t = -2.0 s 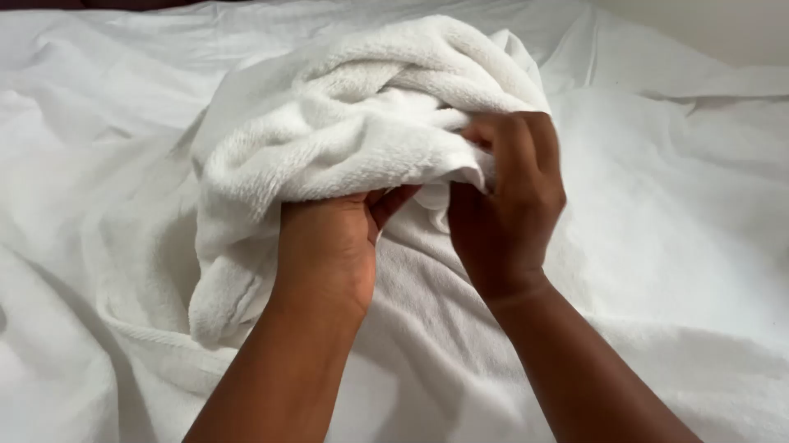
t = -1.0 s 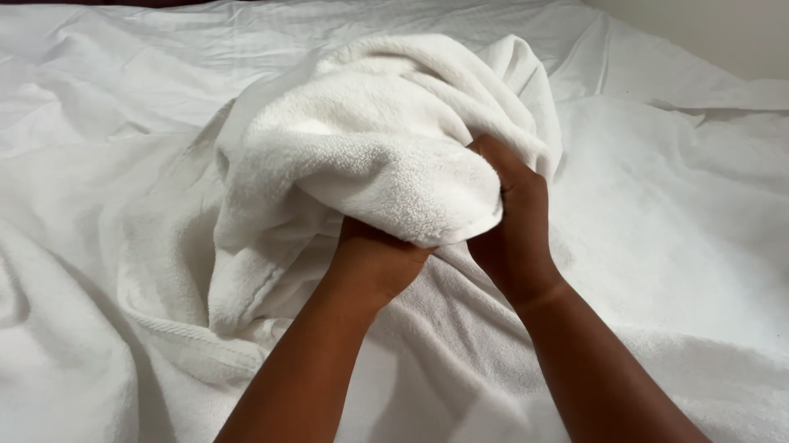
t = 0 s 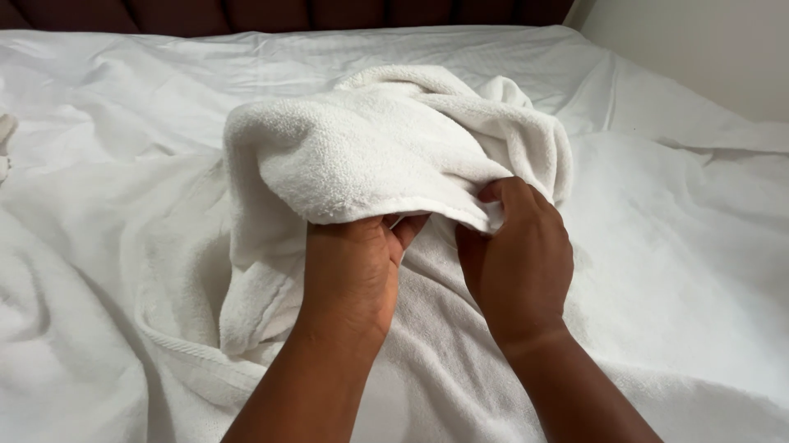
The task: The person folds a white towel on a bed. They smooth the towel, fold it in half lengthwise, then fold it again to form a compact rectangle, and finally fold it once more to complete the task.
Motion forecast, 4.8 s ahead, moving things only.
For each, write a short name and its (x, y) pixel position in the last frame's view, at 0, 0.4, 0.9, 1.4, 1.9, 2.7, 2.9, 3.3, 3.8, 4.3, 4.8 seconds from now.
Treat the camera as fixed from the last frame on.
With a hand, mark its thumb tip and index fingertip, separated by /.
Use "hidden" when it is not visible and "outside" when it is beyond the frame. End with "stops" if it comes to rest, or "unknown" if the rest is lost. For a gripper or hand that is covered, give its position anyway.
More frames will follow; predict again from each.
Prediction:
white terry towel: (376, 166) (367, 154) (388, 167) (347, 164) (359, 155) (385, 148) (386, 144) (370, 148) (387, 166) (394, 165) (370, 181)
left hand: (374, 160)/(379, 140) (369, 150)/(387, 122) (440, 223)/(438, 227) (459, 228)/(524, 142) (442, 197)/(460, 180) (432, 191)/(441, 167) (419, 206)/(413, 166) (457, 210)/(506, 120) (456, 225)/(470, 194) (443, 223)/(445, 188) (509, 244)/(518, 107)
right hand: (459, 217)/(486, 196) (550, 83)/(554, 76) (575, 153)/(549, 137) (477, 197)/(487, 187) (499, 171)/(522, 186) (541, 153)/(546, 141) (553, 131)/(562, 131) (496, 196)/(488, 160) (472, 247)/(478, 206) (576, 145)/(566, 124) (531, 183)/(517, 178)

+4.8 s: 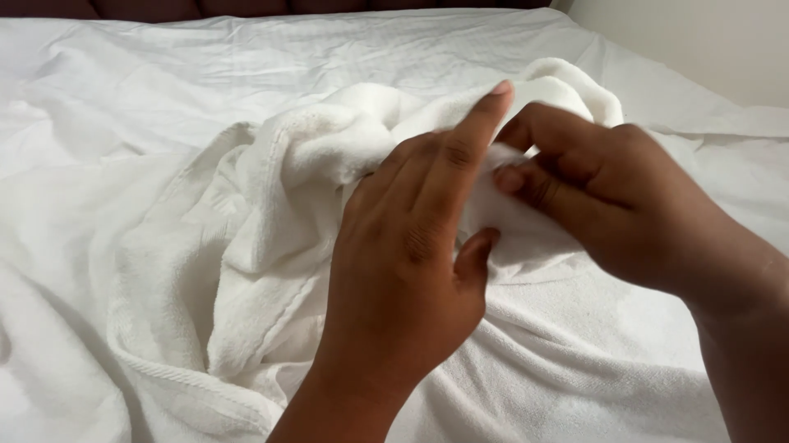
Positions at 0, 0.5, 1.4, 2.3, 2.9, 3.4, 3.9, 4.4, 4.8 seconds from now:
white terry towel: (351, 166) (378, 169) (384, 163) (415, 179) (405, 188) (401, 180) (414, 195) (411, 169) (417, 197)
left hand: (497, 229)/(506, 80) (457, 226)/(462, 195) (499, 266)/(482, 127) (399, 177)/(403, 145) (342, 202)/(326, 177) (509, 295)/(447, 174) (388, 215)/(370, 205) (396, 229)/(379, 243) (408, 226)/(393, 233)
right hand: (519, 165)/(505, 160) (476, 251)/(535, 217) (502, 191)/(527, 165) (490, 209)/(493, 199) (556, 137)/(548, 119) (478, 238)/(466, 218) (566, 139)/(560, 128) (417, 286)/(378, 194) (524, 151)/(508, 129)

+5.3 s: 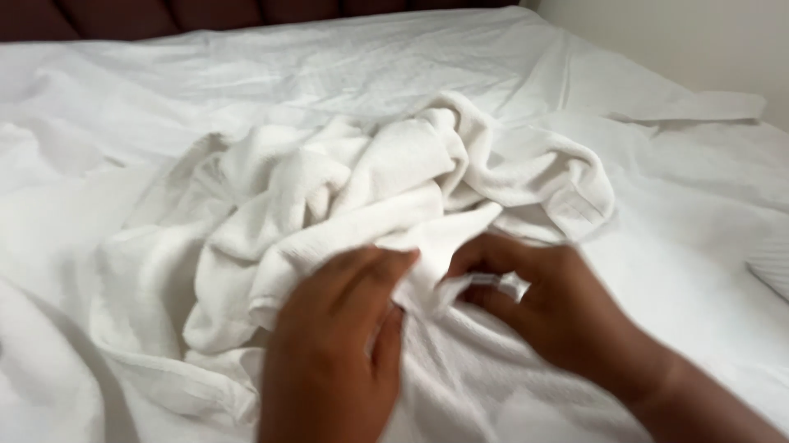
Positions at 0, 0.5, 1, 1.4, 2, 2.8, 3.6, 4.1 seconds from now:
white terry towel: (364, 215) (361, 216) (354, 210) (350, 210) (327, 208) (301, 215) (298, 209) (312, 220)
left hand: (392, 306)/(404, 259) (395, 300)/(383, 292) (334, 273)/(335, 249) (367, 264)/(350, 256) (354, 268)/(351, 256) (347, 245)/(341, 265) (338, 255)/(334, 244) (278, 235)/(281, 232)
right hand: (466, 293)/(453, 267) (449, 253)/(437, 230) (459, 219)/(456, 205) (446, 229)/(448, 216) (468, 206)/(466, 191) (507, 180)/(494, 184) (495, 193)/(489, 184) (493, 186)/(488, 178)

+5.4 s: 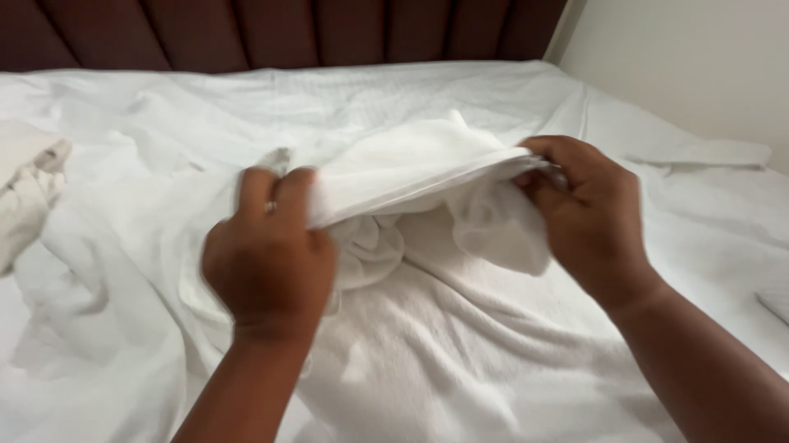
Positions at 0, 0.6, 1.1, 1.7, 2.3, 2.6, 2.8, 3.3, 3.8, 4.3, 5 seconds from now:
white terry towel: (388, 197) (393, 230) (416, 168) (402, 174) (410, 174) (423, 168) (422, 175) (427, 152) (415, 185) (434, 172) (440, 206)
left hand: (301, 220)/(305, 176) (359, 242)/(355, 245) (438, 77)/(441, 31) (358, 181)/(357, 163) (300, 194)/(305, 169) (251, 169)/(254, 152) (268, 164)/(277, 160) (400, 170)/(394, 180) (368, 204)/(364, 182) (279, 178)/(281, 151) (367, 198)/(358, 202)
right hand: (523, 177)/(510, 153) (451, 240)/(459, 234) (475, 118)/(481, 103) (434, 179)/(422, 151) (493, 162)/(471, 146) (558, 92)/(545, 86) (546, 109)/(539, 97) (421, 216)/(405, 186) (461, 160)/(459, 161) (556, 86)/(551, 91) (542, 106)/(549, 100)

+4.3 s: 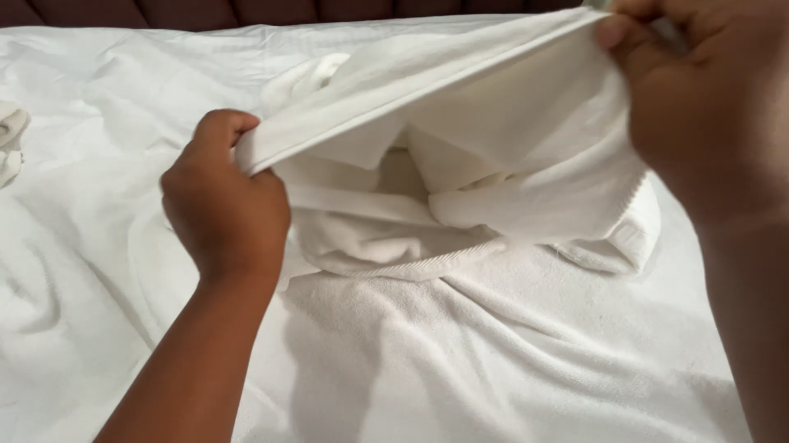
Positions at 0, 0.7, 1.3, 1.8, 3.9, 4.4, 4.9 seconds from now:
white terry towel: (444, 160) (451, 201) (445, 195) (444, 199) (486, 208) (475, 200) (472, 215)
left hand: (252, 165)/(252, 132) (361, 190)/(351, 193) (418, 209)/(409, 182) (394, 148)/(375, 182) (386, 160)/(377, 174) (402, 228)/(413, 207) (229, 259)/(249, 240)
right hand: (614, 43)/(605, 50) (587, 72)/(597, 64) (511, 144)/(502, 114) (496, 155)/(512, 79) unknown

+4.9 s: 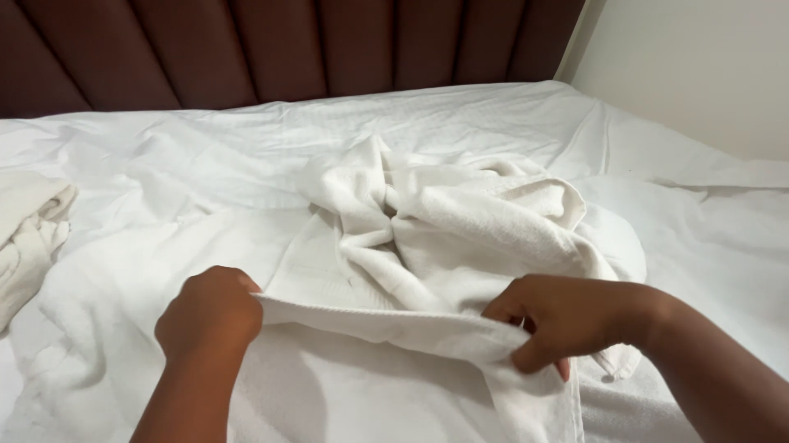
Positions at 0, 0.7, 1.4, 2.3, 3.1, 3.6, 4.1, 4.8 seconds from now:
white terry towel: (450, 265) (431, 263) (442, 237) (413, 245) (437, 247) (440, 248) (449, 254) (440, 255)
left hand: (234, 313)/(251, 294) (335, 301)/(273, 249) (341, 304)/(269, 259) (318, 295)/(283, 276) (301, 317)/(270, 288) (313, 338)/(283, 304) (296, 325)/(242, 264) (361, 309)/(334, 272)
right hand: (515, 361)/(485, 346) (552, 241)/(577, 217) (520, 121)/(513, 93) (524, 270)/(537, 236) (639, 206)/(643, 192) (645, 275)/(656, 261) (658, 239)/(680, 214) (477, 295)/(476, 254)

